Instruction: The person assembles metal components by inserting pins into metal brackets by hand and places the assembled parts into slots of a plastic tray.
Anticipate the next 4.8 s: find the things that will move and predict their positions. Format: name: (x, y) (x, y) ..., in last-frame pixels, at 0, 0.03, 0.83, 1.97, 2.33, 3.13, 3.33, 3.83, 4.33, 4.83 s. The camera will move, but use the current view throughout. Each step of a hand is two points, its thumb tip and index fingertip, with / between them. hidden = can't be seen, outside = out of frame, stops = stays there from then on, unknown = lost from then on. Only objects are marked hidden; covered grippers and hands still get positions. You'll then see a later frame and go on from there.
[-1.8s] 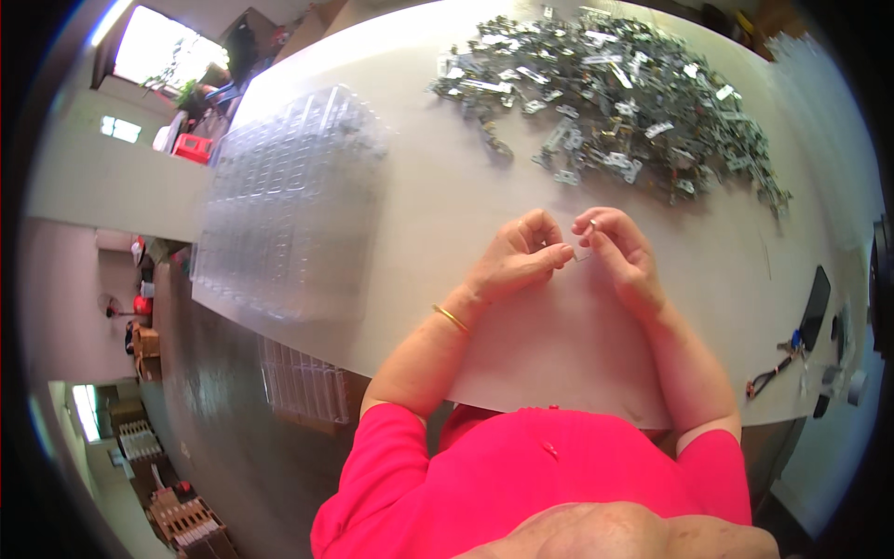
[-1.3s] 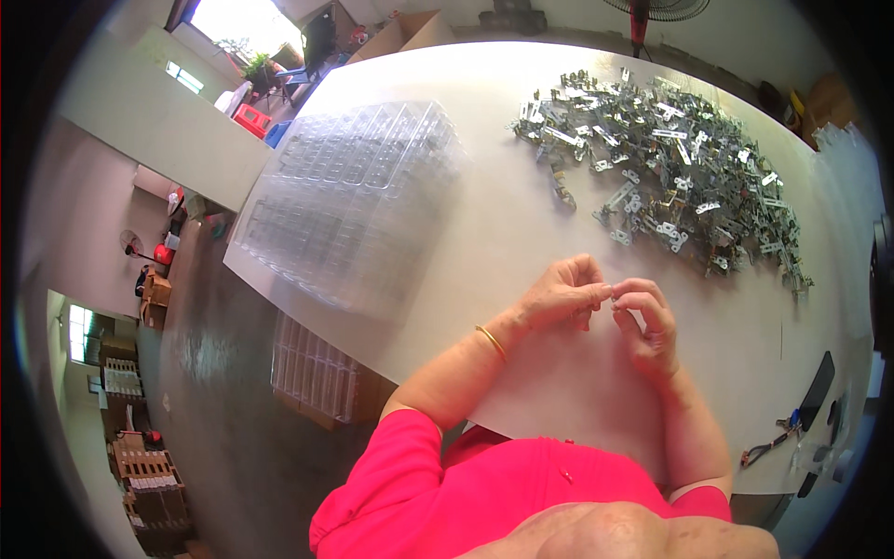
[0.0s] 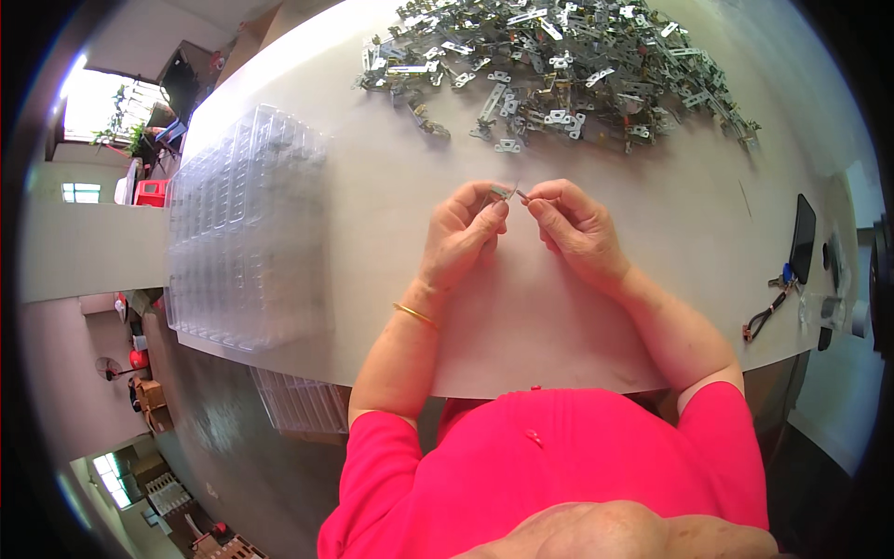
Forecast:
silver metal bracket: (501, 194) (503, 195) (509, 201) (504, 195) (518, 210) (504, 210) (510, 217) (518, 192) (515, 184) (512, 188)
thin metal pin: (521, 196) (523, 196) hidden (525, 192) (523, 195) (528, 181) (529, 177) (532, 169) (528, 194) (524, 200)
left hand: (501, 200)/(509, 193) (502, 201)/(509, 193) (511, 211)/(510, 192) (503, 204)/(514, 196) (518, 220)/(520, 204) (511, 217)/(508, 198) (513, 220)/(512, 195) (514, 219)/(511, 168) (514, 216)/(503, 160) (509, 204)/(497, 164)
right hand: (536, 211)/(530, 203) (535, 211)/(529, 204) (537, 207)/(530, 197) (535, 205)/(532, 197) (547, 200)/(530, 193) (539, 204)/(534, 192) (532, 207)/(525, 201) (552, 188)/(545, 176) (542, 208)/(538, 198) (542, 206)/(539, 201)

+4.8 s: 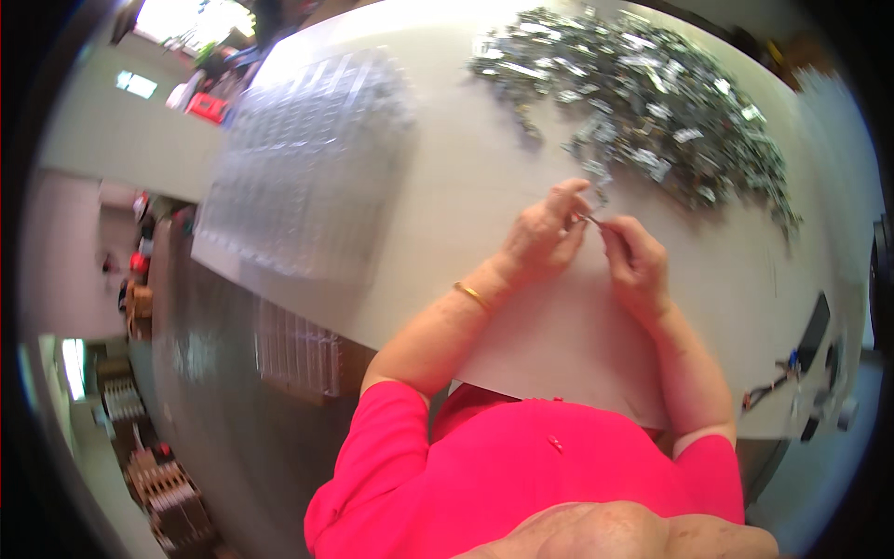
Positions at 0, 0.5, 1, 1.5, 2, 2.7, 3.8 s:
silver metal bracket: (587, 207) (608, 221) (592, 204) (265, 134) (210, 184) (228, 182) hidden
thin metal pin: (594, 221) (616, 208) (636, 195) (633, 198) (631, 199) (626, 208) (593, 214)
left hand: (578, 221)/(582, 180) (593, 243)/(599, 226) (590, 216)/(582, 202) (257, 171)/(259, 163) (208, 192)/(207, 196) (226, 188)/(223, 191) (516, 110)/(506, 113)
right hand: (607, 231)/(606, 226) (630, 216)/(623, 210) (641, 208)/(634, 199) (639, 208)/(633, 203) (637, 211)/(632, 206) (632, 219)/(627, 212) (600, 222)/(598, 219)

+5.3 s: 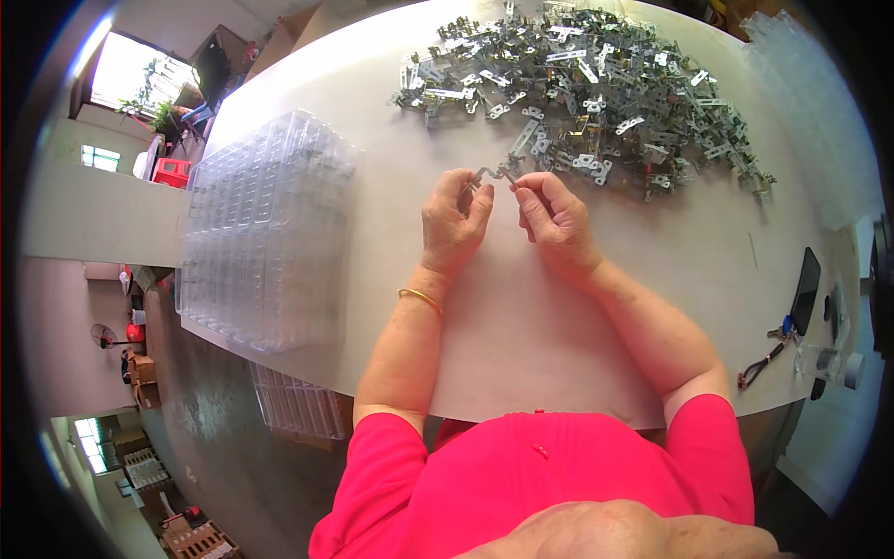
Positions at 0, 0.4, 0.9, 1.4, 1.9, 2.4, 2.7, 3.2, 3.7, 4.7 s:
silver metal bracket: (485, 176) (487, 181) (493, 210) (462, 192) (472, 195) (476, 207) (481, 217) (482, 211) (479, 201) (475, 190)
thin metal pin: (510, 179) (509, 180) (507, 197) (498, 197) (498, 198) (490, 199) (500, 203) (510, 191) (521, 179) (495, 198)
left hand: (487, 188)/(475, 183) (484, 191)/(474, 179) (490, 222)/(486, 209) (465, 202)/(461, 201) (469, 209)/(460, 201) (470, 217)/(465, 205) (479, 227)/(477, 214) (485, 223)/(481, 216) (444, 207)/(465, 178) (455, 197)/(476, 206)
right hand: (518, 194)/(515, 192) (519, 194)/(518, 185) (512, 207)/(514, 204) (507, 210)/(508, 213) (505, 211)/(507, 214) (510, 203)/(497, 203) (510, 203)/(498, 209) (505, 219)/(509, 215) (528, 186)/(518, 190) (503, 208)/(500, 214)

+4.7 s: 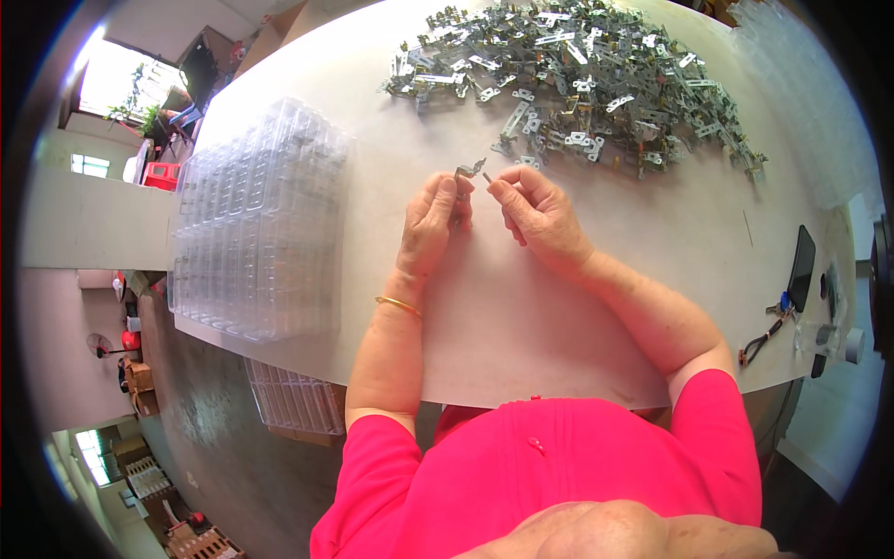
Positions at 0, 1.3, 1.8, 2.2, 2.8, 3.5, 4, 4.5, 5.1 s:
silver metal bracket: (467, 173) (475, 181) (466, 175) (476, 185) (496, 203) (491, 188) (475, 171) (484, 175) (490, 182)
thin metal pin: (487, 179) (503, 161) (490, 174) (489, 174) (494, 178) (492, 175) (491, 173) (484, 181) (496, 160)
left hand: (447, 179)/(469, 188) (465, 187)/(476, 200) (444, 178)/(465, 194) (459, 189)/(471, 198) (485, 208)/(484, 206) (480, 210)/(489, 201) (476, 195)/(470, 182) (480, 196)/(474, 183) (481, 198)/(481, 194)
right hand: (496, 188)/(493, 195) (507, 179)/(510, 174) (500, 187)/(502, 186) (500, 186)/(500, 182) (500, 181)/(495, 184) (511, 166)/(504, 166) (504, 182)/(499, 172) (501, 193)/(500, 189) (516, 169)/(507, 175)

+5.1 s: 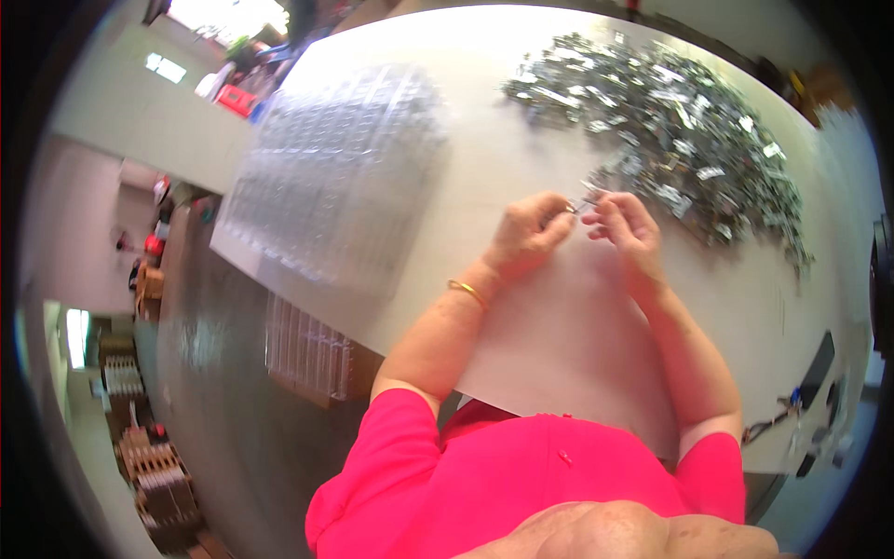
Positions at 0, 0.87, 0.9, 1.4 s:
silver metal bracket: (580, 205) (575, 182) (570, 176) (413, 106)
thin metal pin: (591, 187) (595, 198) (594, 198) (577, 217)
left hand: (566, 217)/(567, 213) (572, 205)/(561, 201) (567, 199)/(557, 197) (376, 138)/(391, 136)
right hand: (607, 201)/(597, 204) (611, 200)/(601, 200) (609, 203)/(599, 202) (590, 217)/(585, 219)

